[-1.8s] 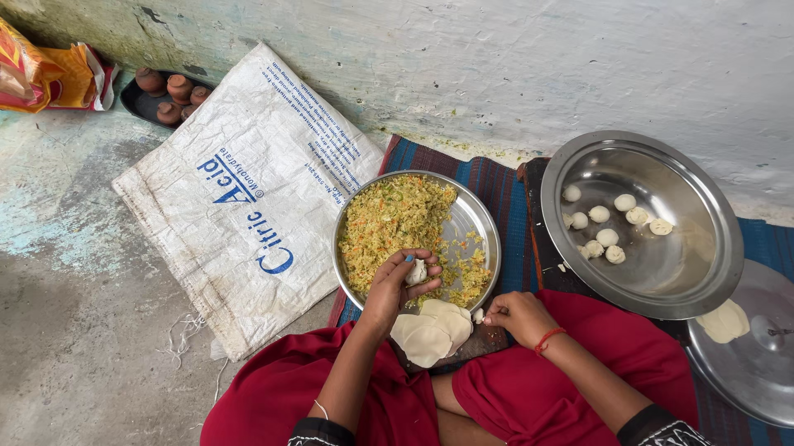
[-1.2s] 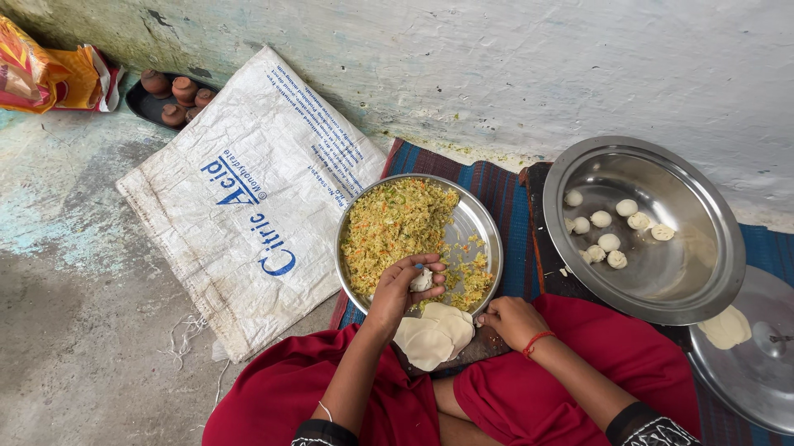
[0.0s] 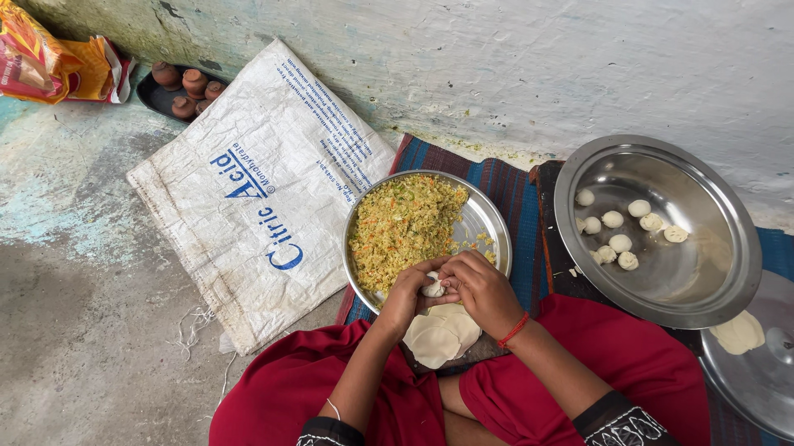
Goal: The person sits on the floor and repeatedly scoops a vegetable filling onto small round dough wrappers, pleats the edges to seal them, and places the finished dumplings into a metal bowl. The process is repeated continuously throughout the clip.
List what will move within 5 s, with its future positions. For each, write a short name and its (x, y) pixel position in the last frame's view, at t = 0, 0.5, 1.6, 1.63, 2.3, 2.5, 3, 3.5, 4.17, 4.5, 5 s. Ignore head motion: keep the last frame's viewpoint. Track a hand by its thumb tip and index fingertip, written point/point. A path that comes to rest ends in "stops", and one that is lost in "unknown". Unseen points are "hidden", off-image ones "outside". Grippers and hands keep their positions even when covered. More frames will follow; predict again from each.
pleated white dumpling: (433, 286) (437, 284) (443, 285) (443, 285) (446, 291) (437, 276) (434, 280) (430, 275) (566, 206) (593, 217) (638, 236)
left hand: (428, 278)/(453, 260) (438, 269)/(452, 266) (440, 269)/(452, 271) (440, 269)/(452, 271) (448, 279)/(455, 281) (435, 266)/(453, 259) (435, 260)/(451, 260) (411, 247)/(446, 252) (418, 251)/(432, 241) (408, 245)/(421, 234) (403, 246)/(415, 234)
right hand: (449, 279)/(447, 276) (448, 274)/(447, 270) (454, 274)/(453, 266) (454, 274)/(454, 266) (475, 277)/(477, 270) (491, 308)/(497, 302) (489, 311)/(503, 311) (479, 280)/(478, 272) (575, 184)/(558, 197) (572, 207)/(563, 205) (439, 341)/(432, 324)

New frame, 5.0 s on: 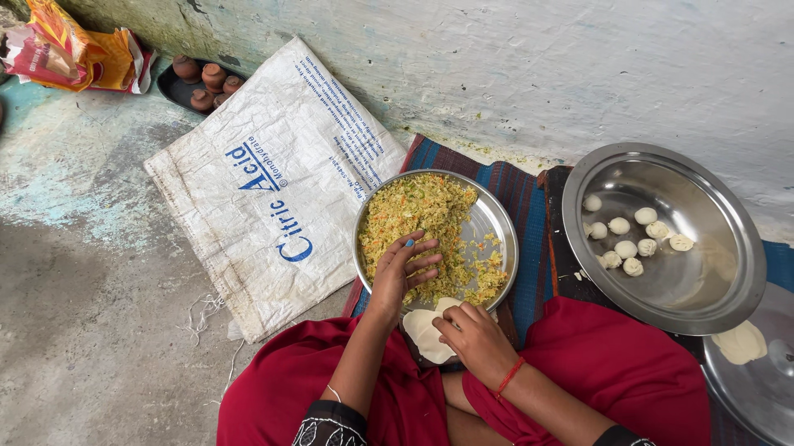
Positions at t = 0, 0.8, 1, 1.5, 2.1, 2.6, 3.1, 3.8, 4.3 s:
round dough wrapper / dumpling: (435, 339) (434, 342) (437, 342) (439, 360) (417, 257) (392, 252) (405, 259) (417, 260) (422, 260)
left hand: (410, 244)/(422, 233) (413, 245)/(424, 233) (415, 245)/(426, 232) (414, 245)/(425, 233) (397, 242)/(422, 241) (383, 242)/(400, 241) (394, 244)/(410, 254) (399, 249)/(410, 255) (404, 251)/(416, 254)
right hand: (442, 340)/(435, 323) (442, 333)/(442, 328) (445, 343)/(445, 333) (454, 369)/(457, 361) (444, 257)/(434, 249) (436, 283)/(422, 275) (459, 268)/(448, 249) (458, 270)/(442, 258) (460, 271)/(441, 252)

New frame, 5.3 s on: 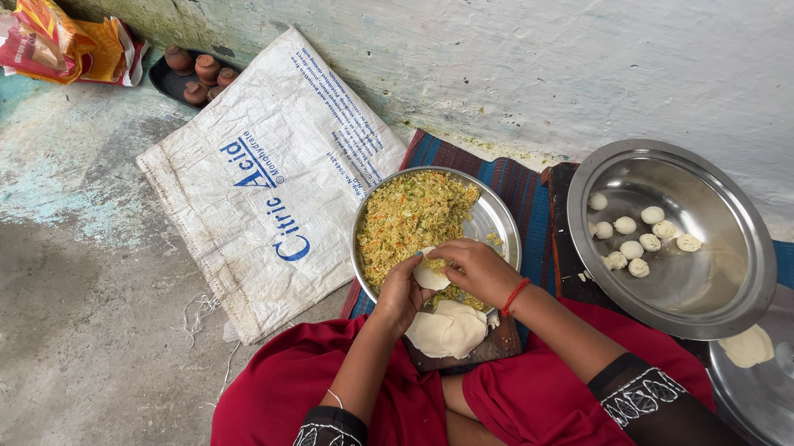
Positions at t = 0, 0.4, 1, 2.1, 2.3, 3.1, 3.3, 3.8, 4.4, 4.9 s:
round dough wrapper / dumpling: (431, 269) (431, 266) (434, 265) (433, 263) (432, 262) (433, 271) (434, 271) (436, 280) (438, 283) (436, 276)
pinch of vegetable filling: (435, 264) (433, 267) (432, 266) (429, 264) (429, 263) (435, 269) (435, 268) (438, 281) (440, 285) hidden
left hand: (417, 255)/(433, 258) (425, 267)/(437, 260) (419, 255)/(436, 258) (417, 250)/(437, 252) (420, 251)/(435, 253) (439, 266)/(443, 262) (440, 268)/(442, 263) (437, 272)/(445, 268) (437, 277)/(447, 269) (439, 269)/(446, 260)
right hand: (442, 269)/(426, 251) (441, 270)/(435, 264) (456, 241)/(451, 240) (475, 248)/(469, 239) (458, 269)/(454, 255) (448, 264)/(449, 263) (449, 266)/(450, 255) (448, 275)/(452, 272) (450, 279)/(451, 273) (452, 272)/(454, 270)

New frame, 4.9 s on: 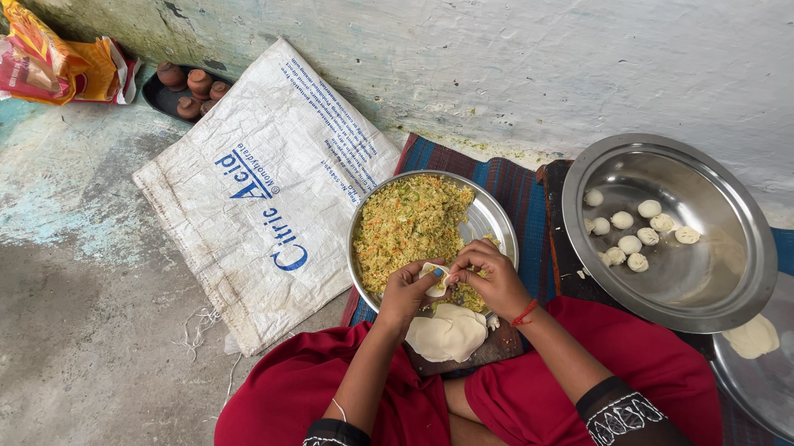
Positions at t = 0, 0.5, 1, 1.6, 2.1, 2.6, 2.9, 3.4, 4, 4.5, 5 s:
left hand: (438, 271)/(445, 262) (432, 274)/(439, 261) (441, 275)/(444, 261) (438, 272)/(441, 261) (438, 285)/(444, 269) (438, 275)/(447, 268) (437, 276)/(448, 265) (441, 286)/(452, 275) (438, 284)/(447, 278) (416, 259)/(440, 265) (408, 257)/(442, 255)
right hand: (452, 275)/(453, 273) (454, 271)/(454, 271) (455, 279)/(453, 275) (455, 276)/(455, 275) (448, 284)/(453, 280) (446, 283)/(448, 274) (452, 280)/(456, 277) (451, 286)/(454, 282) (444, 287)/(449, 283) (434, 279)/(443, 269) (437, 281)/(446, 277)

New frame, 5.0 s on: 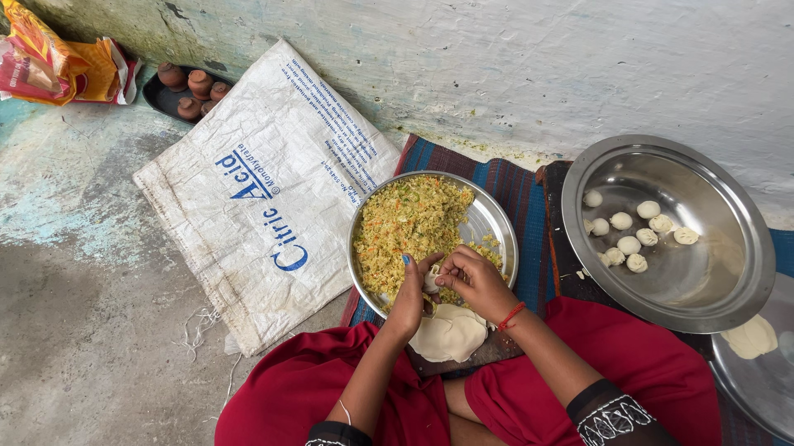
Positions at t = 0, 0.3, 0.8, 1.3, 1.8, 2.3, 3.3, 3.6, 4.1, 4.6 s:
round dough wrapper / dumpling: (433, 279) (435, 284) (433, 288) (431, 291) (429, 293) (428, 291) (438, 261) (441, 264) (442, 284) (439, 285)
left hand: (407, 258)/(441, 256) (411, 259)/(445, 258) (402, 262)/(437, 257) (401, 259)/(442, 260) (396, 258)/(443, 263) (403, 257)/(445, 267) (449, 277)/(432, 238) (449, 279)/(440, 253) (430, 265)/(446, 302) (434, 267)/(445, 300)
right hand: (437, 281)/(445, 277) (442, 280)/(446, 276) (439, 288)/(436, 275) (440, 286)/(434, 285) (441, 287)/(435, 288) (440, 289)/(438, 288) (451, 261)/(447, 258) (459, 264)/(454, 260) (460, 283)/(449, 275) (462, 287)/(452, 281)

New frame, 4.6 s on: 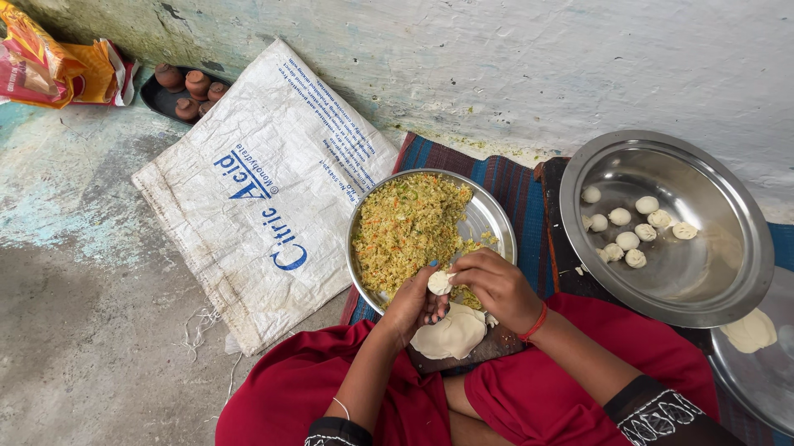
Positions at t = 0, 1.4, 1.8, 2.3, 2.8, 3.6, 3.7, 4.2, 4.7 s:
round dough wrapper / dumpling: (439, 282) (436, 276) (430, 267) (431, 267) (432, 266) (634, 190) (654, 198) stops
flat round dough wrapper: hidden hidden (461, 331) (461, 331) (461, 331) (461, 331) (461, 331) (459, 331) (489, 345)
small scrap of dough: hidden (464, 265) (499, 311) (493, 318) stops
left hand: (434, 265)/(445, 298) (424, 262)/(445, 289) (412, 255)/(445, 253) (422, 255)/(448, 258) (411, 254)/(444, 256) (394, 245)/(421, 247) (396, 245)/(423, 248) (429, 256)/(442, 259) (452, 286)/(454, 297)
right hand: (461, 285)/(451, 279) (461, 274)/(456, 263) (494, 315)/(497, 307) (497, 312)/(502, 313) (453, 291)/(456, 267) (638, 169)/(633, 171) (567, 199)/(562, 192) (462, 329)/(461, 321) (488, 322)/(481, 320)

